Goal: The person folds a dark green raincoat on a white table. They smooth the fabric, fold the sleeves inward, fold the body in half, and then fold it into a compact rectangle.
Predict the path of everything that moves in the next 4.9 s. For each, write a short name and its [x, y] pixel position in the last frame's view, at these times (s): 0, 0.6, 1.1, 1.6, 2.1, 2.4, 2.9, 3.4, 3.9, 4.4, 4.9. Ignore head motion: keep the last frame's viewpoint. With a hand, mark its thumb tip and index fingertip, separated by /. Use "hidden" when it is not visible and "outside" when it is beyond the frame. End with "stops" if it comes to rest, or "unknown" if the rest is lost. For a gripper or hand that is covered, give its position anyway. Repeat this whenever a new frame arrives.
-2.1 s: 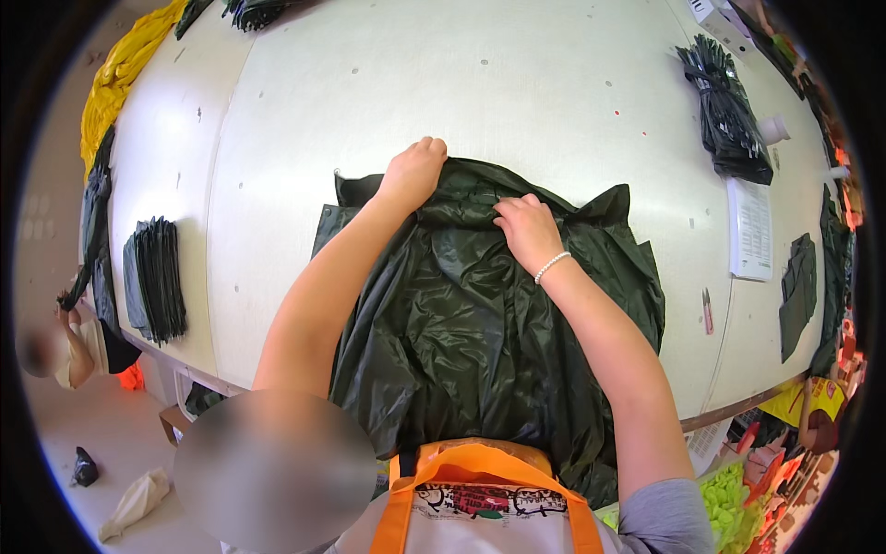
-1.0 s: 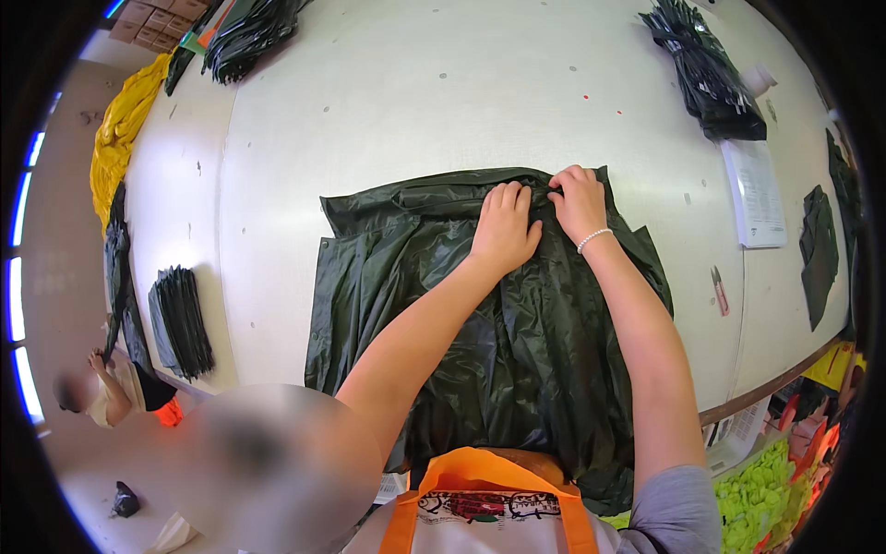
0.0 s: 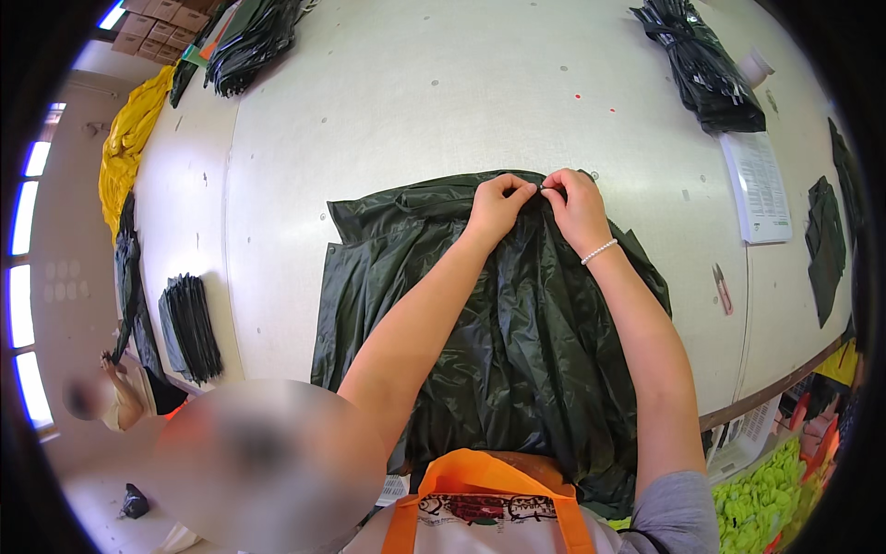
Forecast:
dark green raincoat: [491, 330] [490, 334] [497, 336] [492, 334] [494, 336] [487, 340] [493, 333] [400, 447] [397, 464] [395, 467] [390, 468]
pink thread snips: [723, 289] [723, 289] [723, 289] [723, 289] [723, 289] [723, 289] [716, 281] [312, 425] [259, 422] [260, 415] [254, 433]
left hand: [532, 185]/[528, 190] [439, 193]/[430, 196] [412, 195]/[405, 197] [432, 197]/[425, 200] [420, 196]/[412, 199] [396, 211]/[381, 206] [365, 262]/[360, 259] [325, 345]/[331, 330] [310, 358]/[318, 347] [308, 362]/[309, 349] [321, 366]/[301, 374]
right hand: [546, 190]/[550, 187] [559, 194]/[561, 194] [573, 206]/[576, 206] [584, 203]/[586, 203] [582, 204]/[586, 205] [609, 213]/[611, 201] [713, 285]/[721, 280] [358, 349]/[340, 329] [309, 350]/[305, 331] [313, 355]/[307, 344] [307, 379]/[302, 364]

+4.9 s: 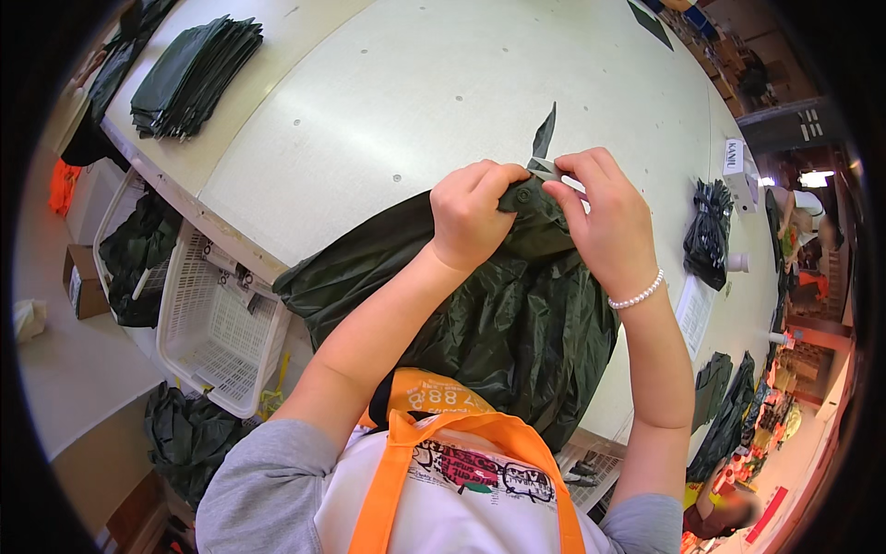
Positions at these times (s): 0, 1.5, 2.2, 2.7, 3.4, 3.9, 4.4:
dark green raincoat: [498, 312] [568, 300] [510, 295] [544, 330] outside outside [551, 201]
pink thread snips: [558, 176] [661, 278] [656, 368] stops
left hand: [515, 186]/[520, 176] [623, 260]/[623, 247] [543, 276]/[505, 249] [566, 394]/[591, 379] outside unknown
right hand: [553, 184]/[567, 174] [638, 272]/[637, 271] [643, 340]/[653, 339] [578, 330]/[580, 319] outside unknown

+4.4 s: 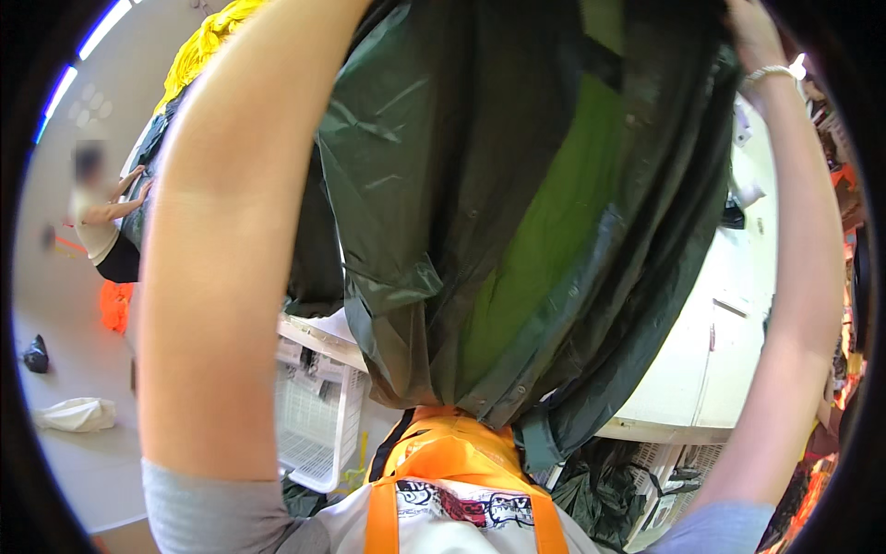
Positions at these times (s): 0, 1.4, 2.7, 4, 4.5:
dark green raincoat: [519, 208] [463, 260] [507, 272] stops
right hand: outside [549, 332]/[550, 327] [566, 335]/[579, 324] [526, 362]/[530, 360] [506, 362]/[513, 359]

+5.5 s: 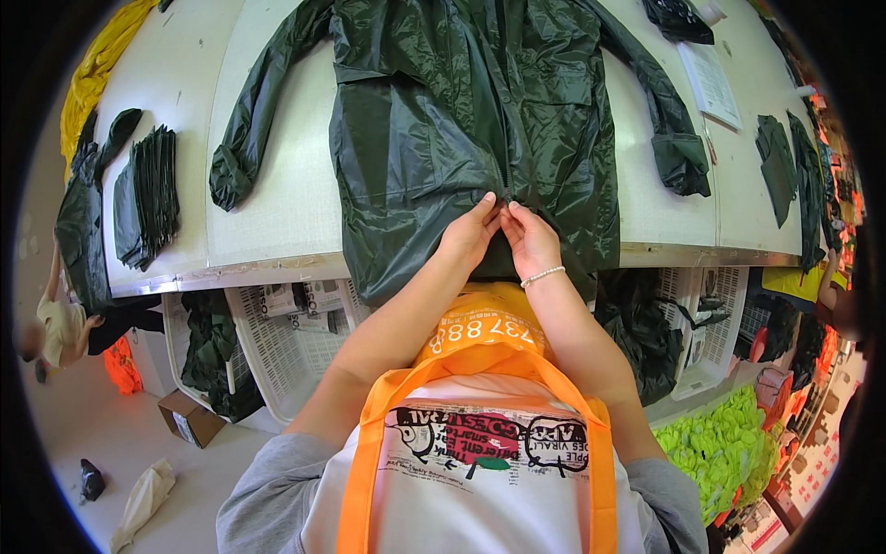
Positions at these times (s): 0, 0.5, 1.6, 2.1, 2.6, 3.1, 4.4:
dark green raincoat: [478, 114] [470, 117] [454, 134] [452, 121] [440, 99] [442, 98] [445, 107]
left hand: [489, 194]/[496, 198] [484, 220]/[489, 228] [457, 221]/[457, 233] [433, 69]/[434, 51] [410, 8]/[404, 3] [423, 15]/[398, 29] [433, 19]/[413, 27]
right hand: [513, 206]/[513, 207] [500, 211]/[501, 212] [447, 83]/[447, 80] [453, 92]/[452, 90] [451, 29]/[448, 31] [451, 9]/outside [441, 45]/[446, 28]

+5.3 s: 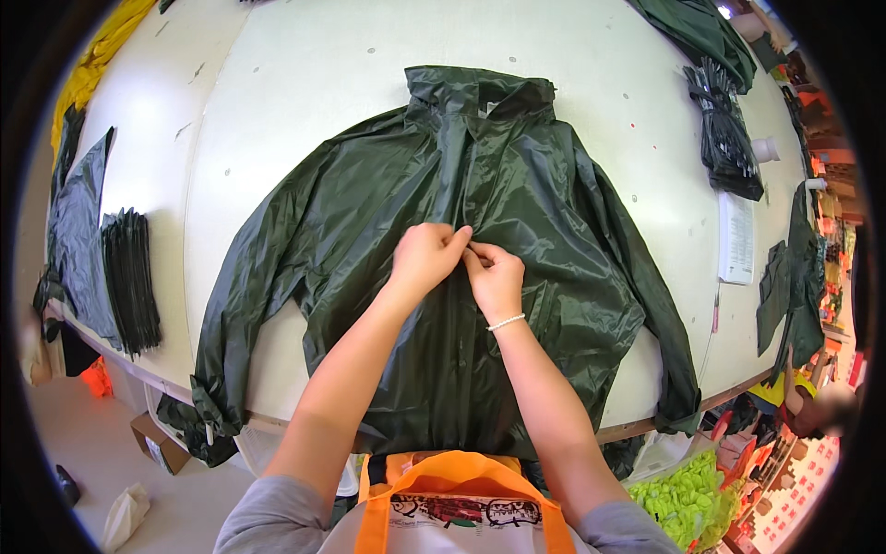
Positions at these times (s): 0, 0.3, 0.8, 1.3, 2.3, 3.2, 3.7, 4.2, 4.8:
dark green raincoat: [464, 277] [464, 272] [463, 271] [486, 261] [488, 225] [482, 221] stops
left hand: [470, 234]/[449, 255] [462, 237]/[447, 253] [460, 228]/[451, 246] [538, 145]/[544, 109] unknown
right hand: [467, 249]/[468, 248] [467, 247]/[470, 246] [457, 249]/[461, 248] [554, 170]/[569, 143] [568, 121]/[567, 126] [550, 124]/[559, 125] [557, 134]/[562, 133] [563, 125]/[562, 127] [562, 110]/[556, 117]

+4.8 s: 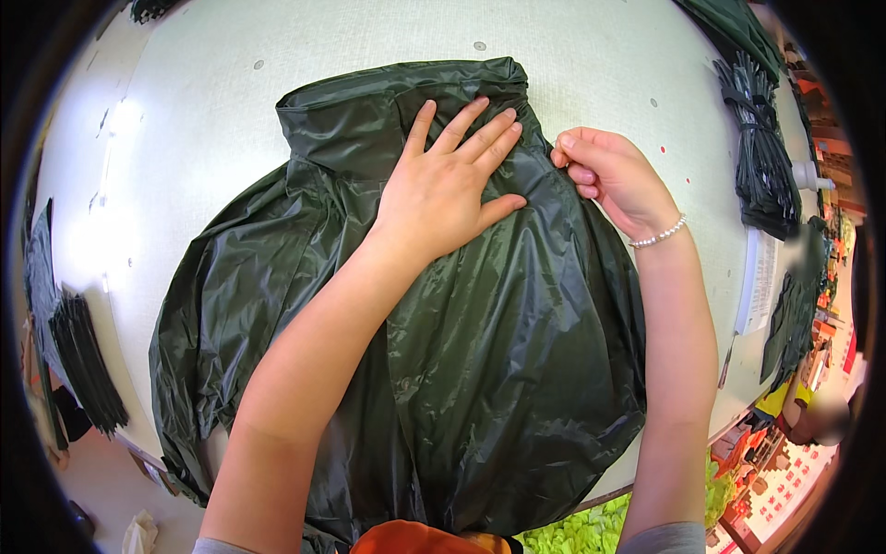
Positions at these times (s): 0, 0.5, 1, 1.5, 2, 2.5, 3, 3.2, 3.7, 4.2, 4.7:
dark green raincoat: [429, 321] [487, 343] [439, 337] [436, 309] stops
pink thread snips: [725, 367] [708, 340] [673, 293] [585, 204] [614, 204] [556, 177] [600, 167] [596, 170] [598, 197] [587, 183] [605, 174]
right hand: [565, 139]/[553, 151] [742, 321]/[755, 316] [733, 318]/[733, 306] [567, 206]/[578, 182] [560, 198]/[584, 187] [551, 181]/[560, 175] [575, 164]/[566, 171] [566, 165]/[564, 172] [580, 204]/[599, 190] [571, 188]/[586, 177] [585, 175]/[598, 169]

